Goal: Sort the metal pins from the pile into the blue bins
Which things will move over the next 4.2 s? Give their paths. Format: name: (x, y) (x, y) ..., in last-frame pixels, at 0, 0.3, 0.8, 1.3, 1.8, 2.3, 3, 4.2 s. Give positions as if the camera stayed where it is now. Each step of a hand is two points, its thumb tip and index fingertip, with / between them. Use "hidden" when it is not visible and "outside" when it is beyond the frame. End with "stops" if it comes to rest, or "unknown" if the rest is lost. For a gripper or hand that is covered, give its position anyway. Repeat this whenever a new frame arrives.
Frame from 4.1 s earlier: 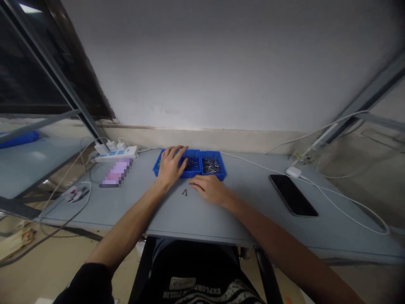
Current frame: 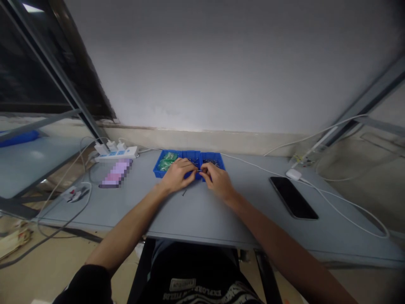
metal pin: (184, 193) (184, 193) (184, 193) (184, 193) (184, 193) (184, 193) (184, 196) (198, 170)
left hand: (197, 172)/(198, 174) (196, 173)/(197, 175) (196, 173)/(197, 176) (196, 173)/(197, 176) (196, 174)/(197, 176) (196, 169)/(197, 169) (186, 160)/(191, 157) (197, 173)/(197, 173)
right hand: (200, 171)/(199, 170) (199, 172)/(198, 172) (198, 172)/(198, 173) (198, 172)/(199, 173) (198, 172)/(199, 175) (202, 168)/(199, 173) (185, 195)/(185, 197) (199, 170)/(200, 170)

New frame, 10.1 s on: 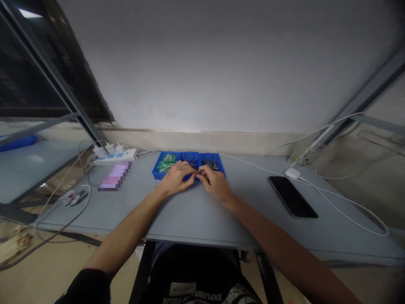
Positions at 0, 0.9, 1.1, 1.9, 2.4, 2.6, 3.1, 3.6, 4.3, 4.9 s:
blue plastic bin: (165, 165) (165, 165) (165, 165) (165, 165) (165, 165) (166, 166) (165, 168) (155, 190) (188, 200) (171, 201)
bunch of green plastic packets: (166, 163) (166, 163) (166, 163) (166, 163) (166, 163) (166, 163) (165, 167) (156, 190) (206, 208) (199, 213)
metal pin: (197, 172) (199, 172) (199, 172) (192, 164) hidden hidden hidden hidden hidden hidden
left hand: (196, 175)/(197, 177) (198, 175)/(199, 177) (198, 175)/(199, 176) (190, 165)/(192, 161) (178, 158)/(181, 154) (176, 157)/(178, 154) (156, 172)/(153, 175) (143, 199)/(141, 198) (193, 209)/(192, 206) (179, 213)/(178, 206)
right hand: (197, 174)/(197, 174) (200, 172)/(199, 174) (199, 172)/(199, 175) (214, 163)/(211, 173) (227, 159)/(221, 167) (220, 162)/(217, 171) (205, 173)/(207, 184) (201, 201)/(202, 207) (194, 242)/(201, 203) (199, 235)/(203, 203)

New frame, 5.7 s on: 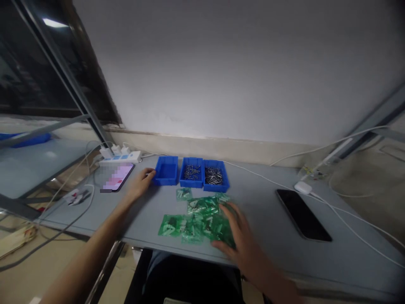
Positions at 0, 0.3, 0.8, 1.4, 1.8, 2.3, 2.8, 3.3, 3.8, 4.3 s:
left hand: (157, 172)/(156, 172) (160, 174)/(160, 171) (162, 176)/(161, 167) (194, 247)/(197, 201) (198, 242)/(200, 196) (199, 234)/(201, 200) (192, 196)/(197, 177) (197, 185)/(200, 180) (191, 181)/(199, 177) (196, 186)/(195, 173)
right hand: (215, 236)/(220, 206) (227, 229)/(230, 199) (215, 221)/(213, 197) (212, 220)/(208, 195) (212, 208)/(202, 204) (206, 208)/(200, 205) (212, 177)/(212, 180) (208, 184)/(204, 182) (207, 181)/(208, 180) (204, 182)/(212, 191)

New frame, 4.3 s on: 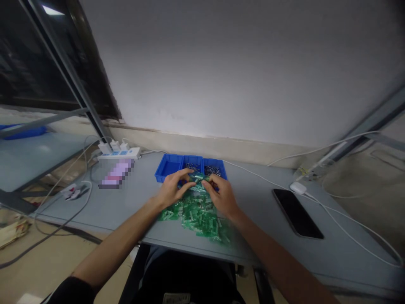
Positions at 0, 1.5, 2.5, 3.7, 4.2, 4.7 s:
small green plastic packet: (197, 183) (170, 167) stops
white charger with cable: (298, 187) (298, 187) (296, 183) (296, 199) (291, 197) (279, 188)
left hand: (194, 184)/(194, 171) (167, 161)/(168, 157) (275, 174)/(269, 171) (297, 200)/(290, 201) (295, 197)/(287, 199) (282, 185)/(273, 189)
right hand: (202, 181)/(210, 190) (205, 179)/(211, 191) (288, 184)/(295, 178) (290, 207)/(288, 199) (296, 207)/(291, 200) (254, 222)/(245, 221)

